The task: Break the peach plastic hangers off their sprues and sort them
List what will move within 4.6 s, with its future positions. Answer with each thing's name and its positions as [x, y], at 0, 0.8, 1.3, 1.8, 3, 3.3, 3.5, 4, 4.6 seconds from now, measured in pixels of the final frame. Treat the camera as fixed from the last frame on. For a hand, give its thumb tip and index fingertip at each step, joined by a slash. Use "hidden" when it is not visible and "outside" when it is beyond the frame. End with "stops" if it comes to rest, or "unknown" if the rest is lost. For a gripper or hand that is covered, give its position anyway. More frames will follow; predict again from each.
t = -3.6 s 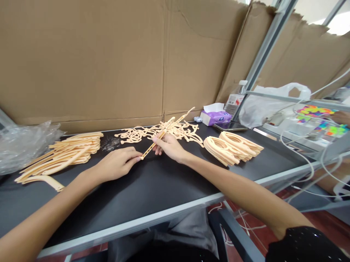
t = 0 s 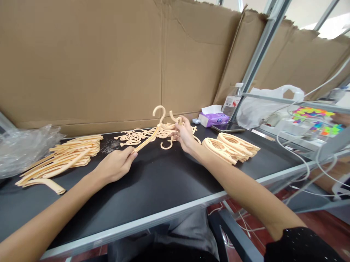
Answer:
peach folding hanger: [159, 130] [159, 130] [162, 126] [156, 131] [143, 156] [141, 160] [140, 165] [137, 170] [140, 164]
left hand: [135, 153]/[131, 160] [133, 152]/[129, 159] [128, 149]/[124, 142] [127, 139]/[125, 147] [131, 162]/[127, 163] [124, 160]/[127, 162] [119, 156]/[122, 153] [126, 155]/[127, 148] [139, 174]/[145, 153]
right hand: [174, 123]/[177, 118] [175, 124]/[176, 120] [180, 121]/[183, 119] [174, 124]/[178, 122] [155, 157]/[155, 154] [158, 162]/[153, 158] [158, 168]/[152, 161] [156, 172]/[150, 165] [149, 166]/[153, 156]

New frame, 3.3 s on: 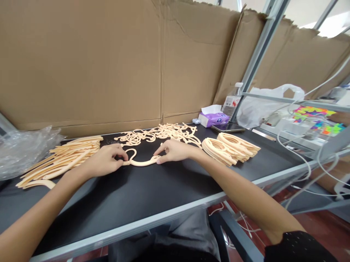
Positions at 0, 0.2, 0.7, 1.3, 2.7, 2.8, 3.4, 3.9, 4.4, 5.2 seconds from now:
peach folding hanger: [141, 161] [140, 166] [137, 170] [140, 165] [145, 158] stops
left hand: [124, 161]/[127, 162] [119, 157]/[122, 154] [126, 155]/[127, 149] [139, 175]/[145, 154] [135, 160]/[138, 151] stops
right hand: [158, 163]/[153, 158] [158, 169]/[152, 162] [156, 173]/[150, 165] [149, 166]/[153, 157] [156, 152]/[151, 153] [155, 152]/[151, 153] [155, 150]/[152, 151] [150, 156]/[151, 157] [140, 169]/[145, 150] [143, 171]/[143, 152]

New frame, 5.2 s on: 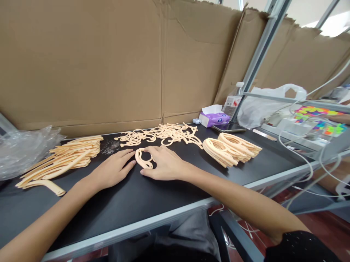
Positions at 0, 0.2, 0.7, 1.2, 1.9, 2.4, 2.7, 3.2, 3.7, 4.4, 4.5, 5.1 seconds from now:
peach folding hanger: [144, 158] [144, 159] [151, 163] [214, 146] [220, 148] stops
peach hanger hook: [167, 141] [167, 141] [167, 141] [167, 141] [167, 141] [167, 141] [162, 143] [141, 168] [147, 167] [149, 164] [146, 165] [151, 159]
curved peach hanger arm: [69, 165] [69, 165] [69, 165] [69, 165] [69, 165] [69, 165] [69, 165] [69, 165] [69, 165] [69, 165] [69, 165] [83, 158]
left hand: [136, 163]/[136, 153] [136, 163]/[136, 153] [135, 162]/[135, 152] [136, 162]/[135, 152] [135, 162]/[136, 153] [135, 162]/[136, 153] [136, 162]/[137, 153] [135, 160]/[136, 154] [127, 154]/[123, 146] [134, 159]/[138, 153] [134, 159]/[138, 154] [101, 153]/[101, 145]
right hand: [143, 171]/[143, 153] [146, 171]/[143, 153] [159, 177]/[159, 160] [225, 158]/[226, 142] [231, 155]/[235, 148] [177, 153]/[177, 150] [159, 152]/[160, 152] [154, 161]/[147, 160] [156, 161]/[150, 161] [159, 158]/[152, 160] [158, 159]/[150, 160] [159, 157]/[156, 156]

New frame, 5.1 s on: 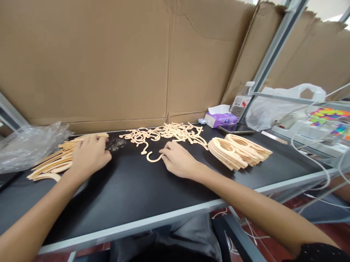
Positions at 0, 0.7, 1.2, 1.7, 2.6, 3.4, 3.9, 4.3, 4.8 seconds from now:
peach hanger hook: [155, 157] [152, 158] [152, 162] [152, 162] [154, 161] [144, 166] [142, 167] [142, 168] [148, 164]
curved peach hanger arm: [87, 155] [106, 146] [154, 149] [159, 144] hidden [166, 157] [164, 143] [159, 159] [160, 159]
left hand: [106, 149]/[106, 142] [118, 142]/[118, 138] [141, 159]/[136, 160] [143, 159]/[142, 153] [146, 163]/[148, 162] [144, 161]/[136, 164] [141, 160]/[134, 167] [145, 161]/[136, 167] [147, 174]/[141, 165]
right hand: [163, 156]/[160, 155] [162, 157]/[158, 160] [153, 159]/[153, 156] [162, 141]/[161, 146] unknown

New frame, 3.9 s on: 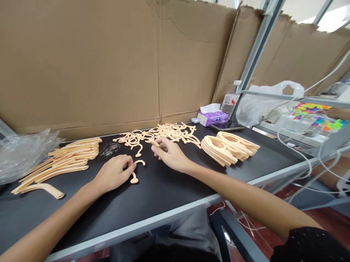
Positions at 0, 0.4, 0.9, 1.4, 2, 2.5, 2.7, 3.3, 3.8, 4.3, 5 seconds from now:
peach hanger hook: [136, 170] [137, 171] [142, 167] [140, 164] [138, 159] [134, 161] [133, 162] [131, 168] [132, 173] stops
curved peach hanger arm: [156, 145] [152, 161] [154, 161] [154, 159] [154, 159] [159, 150] [155, 157] [155, 157] stops
left hand: [136, 163]/[130, 171] [140, 164]/[131, 171] [142, 177]/[136, 168] [142, 178]/[136, 169] [141, 172]/[137, 176] [141, 172]/[139, 174] [141, 173]/[140, 174] [140, 171]/[138, 173] [140, 172]/[142, 172] [140, 171]/[145, 170] [140, 170]/[145, 170]
right hand: [153, 148]/[152, 147] [149, 163]/[147, 161] [153, 163]/[149, 161] [154, 162]/[150, 160] [149, 160]/[148, 157] [148, 156]/[147, 157] [148, 164]/[149, 163] [150, 162]/[149, 163] [154, 161]/[152, 163] stops

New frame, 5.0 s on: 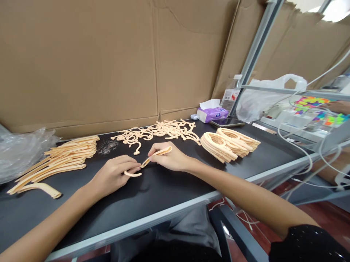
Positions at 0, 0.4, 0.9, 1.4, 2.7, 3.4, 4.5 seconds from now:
peach hanger hook: [132, 173] [131, 174] [133, 173] [132, 172] [131, 167] [128, 162] [123, 151]
left hand: [138, 169]/[143, 168] [139, 168]/[143, 168] [139, 168]/[142, 168] [138, 167]/[141, 169] [137, 167]/[141, 168] [138, 164]/[139, 164] [139, 159]/[136, 157]
right hand: [152, 158]/[150, 160] [151, 159]/[149, 160] [151, 159]/[150, 161] [152, 160]/[149, 162] [150, 160]/[148, 163] [150, 158]/[148, 161] [151, 150]/[151, 152]

